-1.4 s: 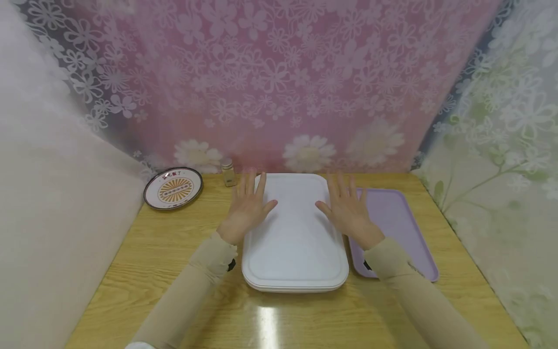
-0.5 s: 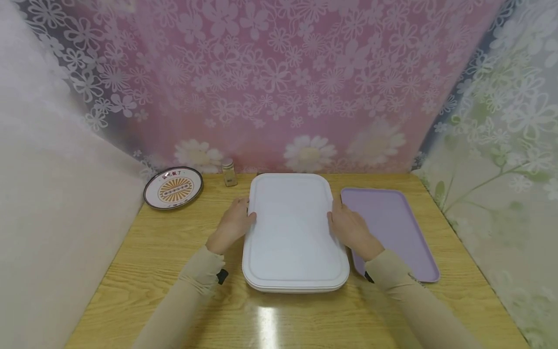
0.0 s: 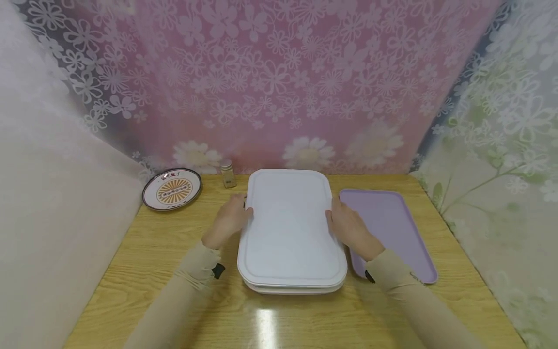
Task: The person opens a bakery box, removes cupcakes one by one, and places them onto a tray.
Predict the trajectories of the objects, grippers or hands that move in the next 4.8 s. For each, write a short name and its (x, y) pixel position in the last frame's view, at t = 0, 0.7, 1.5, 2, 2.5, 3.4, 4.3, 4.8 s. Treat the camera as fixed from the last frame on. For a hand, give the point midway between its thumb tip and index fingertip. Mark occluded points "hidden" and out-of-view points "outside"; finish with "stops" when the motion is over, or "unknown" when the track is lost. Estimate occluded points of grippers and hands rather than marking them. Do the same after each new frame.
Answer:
white box lid: (291, 224) (264, 221) (225, 228) (203, 231) (192, 238) (177, 255) (173, 268) (173, 274)
left hand: (255, 200) (230, 196) (191, 205) (166, 209) (156, 215) (140, 231) (139, 245) (139, 252)
right hand: (336, 207) (310, 196) (273, 209) (252, 215) (241, 222) (224, 248) (219, 266) (222, 276)

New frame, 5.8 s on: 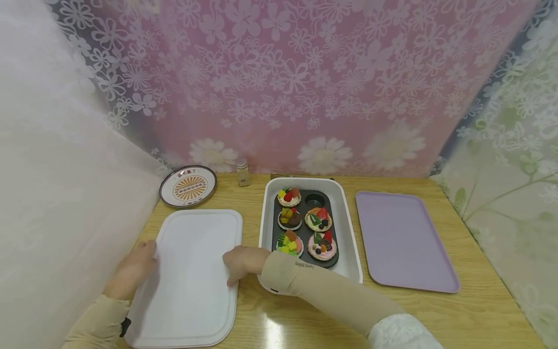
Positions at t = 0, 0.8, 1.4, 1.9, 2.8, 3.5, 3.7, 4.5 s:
left hand: (159, 252) (183, 226) (244, 203) (273, 193) (278, 199) stops
right hand: (235, 276) (253, 218) (316, 197) (328, 204) (322, 212) (320, 216) stops

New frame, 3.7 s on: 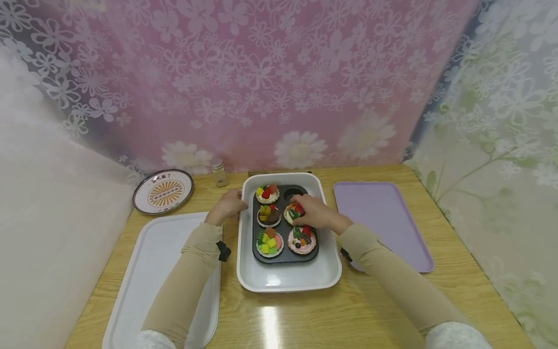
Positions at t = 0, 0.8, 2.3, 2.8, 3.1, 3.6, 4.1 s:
cream cupcake with berries and green leaves: (296, 213) (295, 212) (334, 180) (352, 181) (354, 184) stops
right hand: (296, 211) (296, 212) (335, 177) (354, 178) (357, 180) stops

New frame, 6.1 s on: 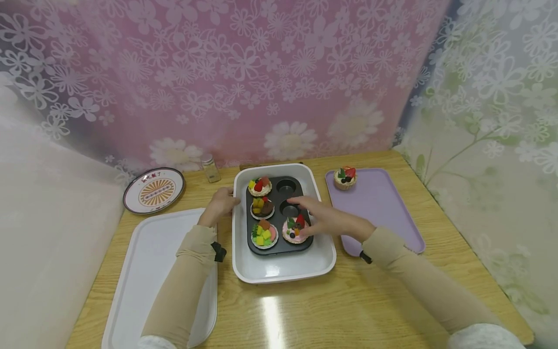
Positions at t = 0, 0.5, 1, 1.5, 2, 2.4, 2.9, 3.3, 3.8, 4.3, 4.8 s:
pink frosted cupcake with berries: (296, 230) (296, 230) (296, 231) (295, 231) (296, 231) (295, 230) (295, 228) (296, 222) (311, 205) (334, 189) (354, 181)
right hand: (299, 217) (296, 223) (294, 231) (294, 233) (295, 232) (295, 231) (293, 228) (295, 222) (311, 205) (331, 189) (353, 180)

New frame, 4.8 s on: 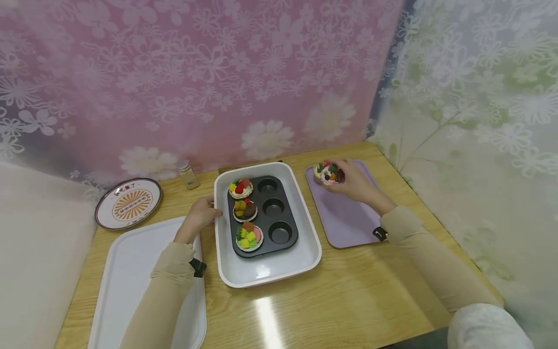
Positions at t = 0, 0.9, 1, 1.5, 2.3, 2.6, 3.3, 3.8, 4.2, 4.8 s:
pink frosted cupcake with berries: (332, 174) (348, 165) (348, 165) (347, 165) (347, 168) stops
right hand: (331, 173) (349, 161) (349, 161) (349, 162) (349, 163) (350, 162) (315, 143) (273, 172) (255, 199) (247, 222)

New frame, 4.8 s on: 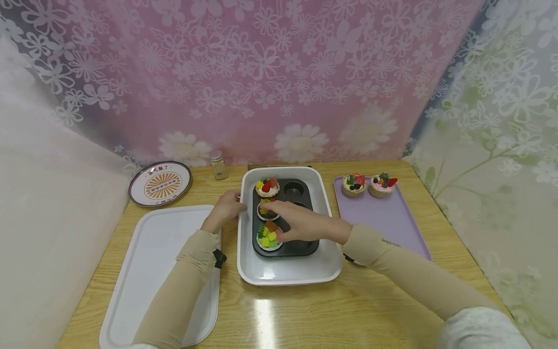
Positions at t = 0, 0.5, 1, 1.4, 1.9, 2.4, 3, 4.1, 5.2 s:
cupcake with yellow and green fruit: (269, 237) (269, 237) (269, 238) (269, 237) (268, 237) (268, 236) (278, 212) (331, 181) (357, 195)
right hand: (273, 223) (270, 234) (269, 240) (270, 243) (269, 241) (270, 239) (278, 215) (330, 182) (357, 194)

